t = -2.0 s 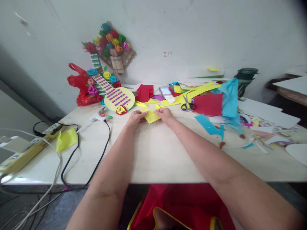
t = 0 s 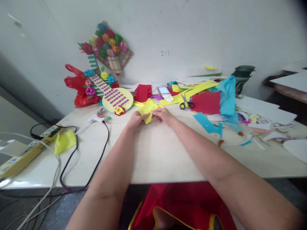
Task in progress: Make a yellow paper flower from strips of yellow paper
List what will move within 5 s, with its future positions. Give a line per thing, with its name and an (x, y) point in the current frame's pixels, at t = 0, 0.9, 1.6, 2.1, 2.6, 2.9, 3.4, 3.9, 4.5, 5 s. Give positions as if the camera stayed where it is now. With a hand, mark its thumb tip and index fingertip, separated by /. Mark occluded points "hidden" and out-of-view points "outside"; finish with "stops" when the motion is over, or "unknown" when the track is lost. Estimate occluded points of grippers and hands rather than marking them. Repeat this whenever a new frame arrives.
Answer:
right hand: (151, 112)/(153, 115) (152, 110)/(155, 113) (151, 113)/(154, 113) (151, 113)/(152, 112) (153, 113)/(151, 109) (154, 113)/(152, 111) (156, 112)/(153, 112) (154, 108)/(154, 112) (157, 110)/(154, 111) (155, 115)/(151, 111)

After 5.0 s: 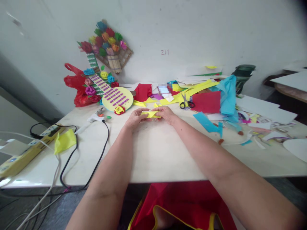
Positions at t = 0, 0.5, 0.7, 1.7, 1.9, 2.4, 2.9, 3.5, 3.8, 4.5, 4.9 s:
left hand: (148, 115)/(149, 110) (146, 115)/(148, 112) (149, 116)/(148, 116) stops
right hand: (155, 114)/(151, 111) (155, 114)/(151, 112) (154, 115)/(150, 113) (157, 108)/(156, 111) (152, 111)/(155, 115) (151, 116)/(155, 118) (151, 116)/(154, 118) (152, 116)/(153, 119) (153, 116)/(154, 119) (151, 116)/(153, 117) (151, 116)/(153, 117)

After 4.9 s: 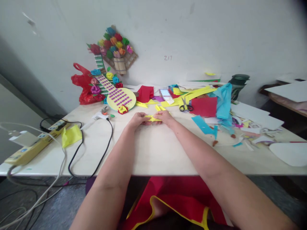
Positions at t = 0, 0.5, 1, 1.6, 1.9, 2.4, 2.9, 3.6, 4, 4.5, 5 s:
yellow crepe paper piece: (153, 119) (151, 118) (145, 120) (145, 120) (147, 118) (150, 117) stops
left hand: (152, 118)/(148, 118) (150, 117)/(147, 117) (145, 122)/(143, 121) (146, 121)/(143, 120) (147, 118)/(145, 118) (150, 118)/(148, 117) (149, 118)/(149, 117) (147, 117)/(148, 115) (146, 117)/(147, 115) (143, 114)/(147, 114) (146, 117)/(148, 115)
right hand: (152, 117)/(154, 117) (151, 117)/(153, 117) (147, 120)/(146, 121) (147, 119)/(146, 120) (149, 118)/(150, 118) (152, 117)/(152, 116) (153, 116)/(152, 114) (154, 117)/(152, 114) (154, 117)/(153, 114) (155, 117)/(153, 115) (155, 114)/(154, 116)

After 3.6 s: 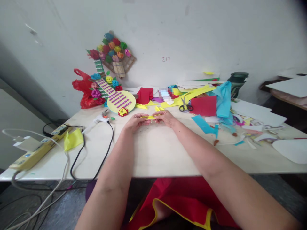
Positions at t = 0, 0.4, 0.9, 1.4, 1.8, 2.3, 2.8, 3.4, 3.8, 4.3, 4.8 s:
left hand: (147, 119)/(148, 116) (146, 118)/(147, 116) (143, 116)/(147, 116) (146, 119)/(148, 117) (146, 120)/(148, 116) (142, 120)/(145, 116) (153, 119)/(146, 123) (150, 117)/(144, 122) (150, 118)/(144, 122) (151, 116)/(146, 121) (153, 116)/(149, 120)
right hand: (154, 118)/(152, 116) (154, 118)/(152, 116) (155, 118)/(153, 116) (154, 115)/(154, 117) (152, 117)/(152, 115) (152, 118)/(153, 116) (152, 121)/(151, 119) (154, 110)/(154, 116) (152, 115)/(155, 118) stops

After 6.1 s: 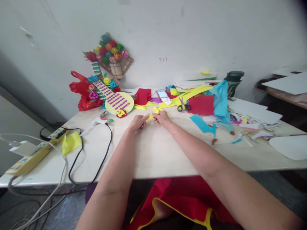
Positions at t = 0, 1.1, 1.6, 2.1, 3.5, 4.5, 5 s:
yellow crepe paper piece: (150, 118) (148, 114) (150, 118) (148, 116) (145, 114) (147, 112) (145, 110)
folded yellow paper strips: (158, 110) (158, 110) (158, 110) (158, 110) (157, 111) (153, 105) (149, 106)
left hand: (150, 115)/(145, 124) (149, 117)/(150, 115) (147, 116)/(145, 118) (146, 112)/(144, 117) (145, 111)/(144, 114) (147, 113)/(147, 112) (147, 114)/(147, 112)
right hand: (152, 114)/(154, 117) (151, 112)/(151, 117) (148, 116)/(150, 119) (148, 117)/(150, 120) (161, 109)/(159, 110) (160, 111)/(159, 112) (156, 111)/(155, 112)

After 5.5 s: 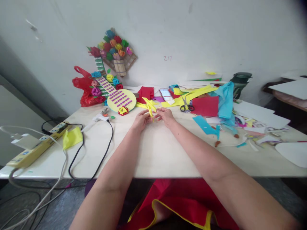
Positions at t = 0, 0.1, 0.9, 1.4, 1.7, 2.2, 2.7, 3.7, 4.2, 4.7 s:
folded yellow paper strips: (150, 105) (150, 104) (150, 105) (150, 106) (149, 106) (148, 109) (148, 110) (147, 110) (150, 112) (151, 112)
left hand: (151, 114)/(151, 110) (151, 114)/(152, 111) (154, 115)/(155, 114) (152, 116)/(154, 113) (150, 115)/(153, 112) (149, 114)/(152, 112) (148, 114)/(150, 112) (149, 113)/(149, 113) (152, 115)/(153, 115) (153, 116)/(154, 116)

